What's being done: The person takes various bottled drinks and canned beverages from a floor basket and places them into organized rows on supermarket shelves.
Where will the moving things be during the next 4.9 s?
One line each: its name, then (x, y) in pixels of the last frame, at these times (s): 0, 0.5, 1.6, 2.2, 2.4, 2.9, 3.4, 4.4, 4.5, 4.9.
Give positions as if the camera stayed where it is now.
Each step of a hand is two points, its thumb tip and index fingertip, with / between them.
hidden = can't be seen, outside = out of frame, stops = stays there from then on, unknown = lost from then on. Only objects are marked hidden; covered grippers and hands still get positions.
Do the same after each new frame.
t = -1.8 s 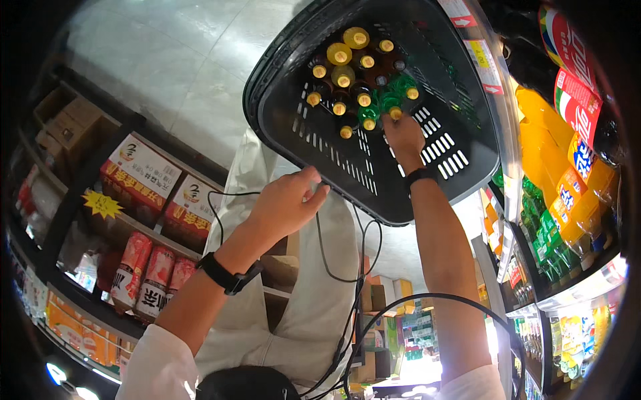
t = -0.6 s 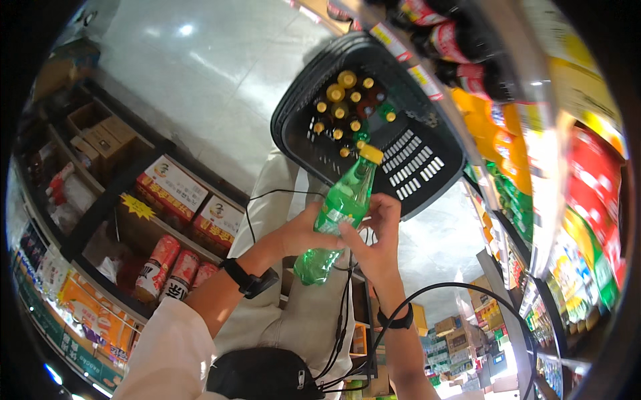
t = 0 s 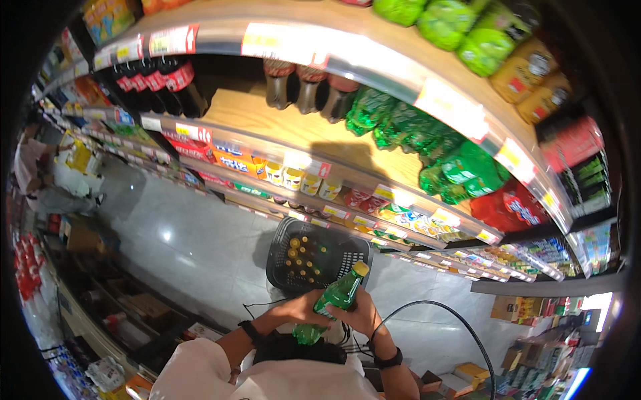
green Sprite bottle: (333, 302) (395, 230) (435, 147) stops
green Sprite bottle: (322, 250) (322, 250) (322, 250) (322, 250) (322, 250) (322, 250) (325, 255) (390, 285) (399, 270) (407, 220)
left hand: (341, 321)/(349, 302) (411, 237)/(423, 205) (467, 168)/(451, 130) (398, 218)/(398, 200) (351, 251)/(347, 242) (301, 296)/(299, 292) (306, 294)/(303, 291) (391, 309)/(389, 286) (398, 296)/(395, 263) (418, 228)/(427, 181)
right hand: (336, 306)/(345, 284) (413, 266)/(444, 234) (477, 286)/(477, 285) (457, 286)/(457, 286) (433, 284)/(435, 282) (338, 269)/(340, 261) (332, 258)/(335, 253) (413, 272)/(412, 254) (412, 283)/(417, 254) (424, 245)/(447, 201)

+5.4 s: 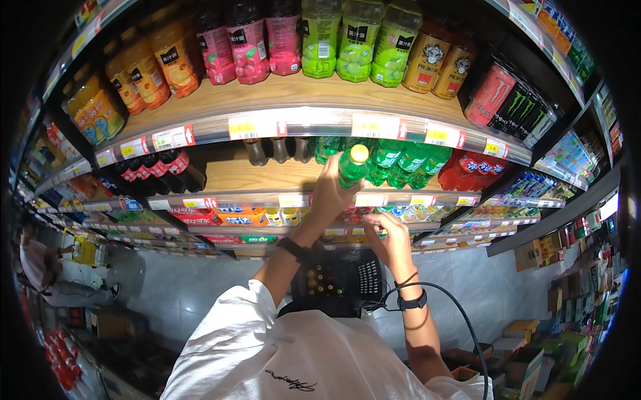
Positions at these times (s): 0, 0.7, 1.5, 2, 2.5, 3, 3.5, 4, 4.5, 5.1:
green Sprite bottle: (353, 166) (360, 151) hidden hidden hidden (367, 161) stops
green Sprite bottle: (340, 293) (340, 293) (340, 293) (340, 292) (341, 293) (360, 278) (350, 226) (335, 169) (335, 154) (345, 156)
left hand: (375, 182)/(356, 152) (382, 165)/(355, 144) (321, 292)/(318, 291) (325, 318)/(323, 318) (338, 304)/(326, 297) (369, 295)/(367, 286) (364, 239)/(346, 215) (354, 178)/(335, 154) (353, 162)/(333, 146) (363, 171)/(338, 149)
right hand: (375, 223)/(377, 215) (396, 240)/(397, 235) (358, 293)/(358, 290) (340, 293)/(345, 288) (354, 285)/(356, 284) (371, 254)/(368, 249) (386, 252)/(382, 241) (388, 251)/(386, 248) (401, 245)/(399, 247) (412, 252)/(409, 255)

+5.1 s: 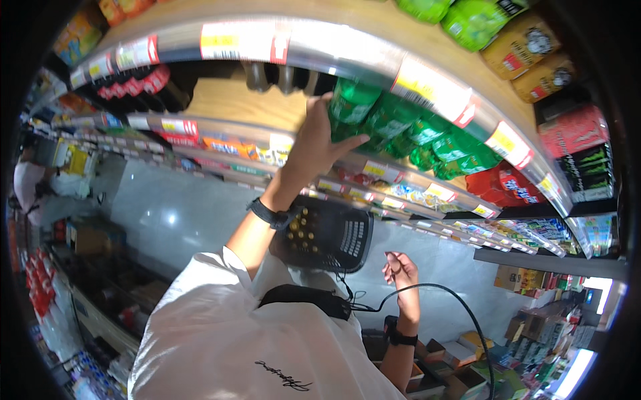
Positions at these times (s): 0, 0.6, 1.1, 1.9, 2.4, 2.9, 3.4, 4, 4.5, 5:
green Sprite bottle: (350, 107) hidden hidden (337, 109) stops
yellow-capped cola bottle: (316, 253) (316, 253) (315, 248) (308, 246) (295, 200) (287, 163) (305, 103) (309, 98) stops
left hand: (370, 135)/(342, 95) (288, 249)/(282, 246) (297, 258)/(296, 259) (305, 254)/(296, 234) (290, 228)/(280, 206) (284, 150)/(278, 116) (304, 119)/(301, 96) (317, 105)/(308, 79) (294, 141)/(279, 121) (294, 251)/(288, 247)
right hand: (399, 253)/(394, 254) (327, 248)/(332, 246) (316, 249)/(322, 249) (333, 232)/(337, 252) (290, 205)/(310, 184) (266, 206)/(291, 178) (284, 211)/(287, 204) (298, 219)/(300, 218) (332, 245)/(335, 241) (322, 250)/(326, 249)

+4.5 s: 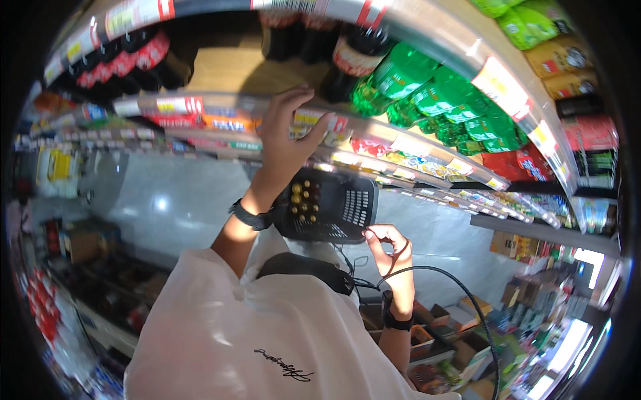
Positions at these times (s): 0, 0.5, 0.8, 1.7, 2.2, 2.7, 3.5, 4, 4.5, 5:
yellow-capped cola bottle: (311, 219) (311, 219) (311, 219) (320, 228) (314, 209) (275, 103) (291, 45) (300, 48) (306, 46) hidden
left hand: (334, 118)/(316, 94) (309, 232)/(301, 229) (305, 234)/(300, 234) (321, 237)/(313, 217) (332, 240)/(333, 221) (301, 150)/(292, 113) (321, 52)/(288, 19) (323, 60)/(285, 23) (330, 64)/(288, 28) (296, 205)/(273, 192)
right hand: (376, 233)/(377, 228) (341, 229)/(344, 228) (312, 219)/(321, 218) (344, 233)/(359, 228) (371, 226)/(376, 230) (366, 226)/(367, 236) (365, 238)/(369, 252) (355, 232)/(358, 242) (366, 238)/(368, 248) (353, 229)/(357, 234)

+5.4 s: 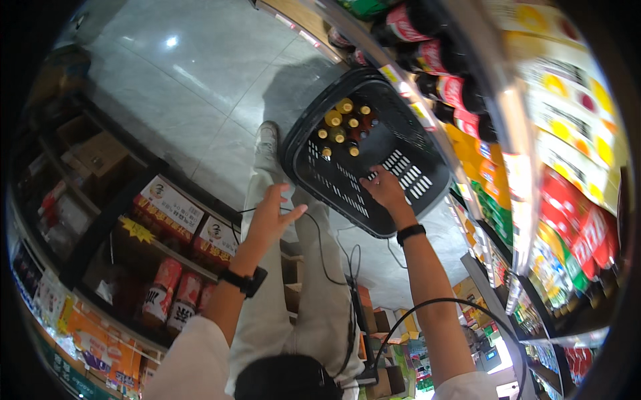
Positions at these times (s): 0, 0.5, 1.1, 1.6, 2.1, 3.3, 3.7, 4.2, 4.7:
left hand: (312, 205)/(297, 184) (310, 206)/(298, 190) outside unknown
right hand: (372, 178)/(383, 167) (362, 162)/(369, 157) unknown

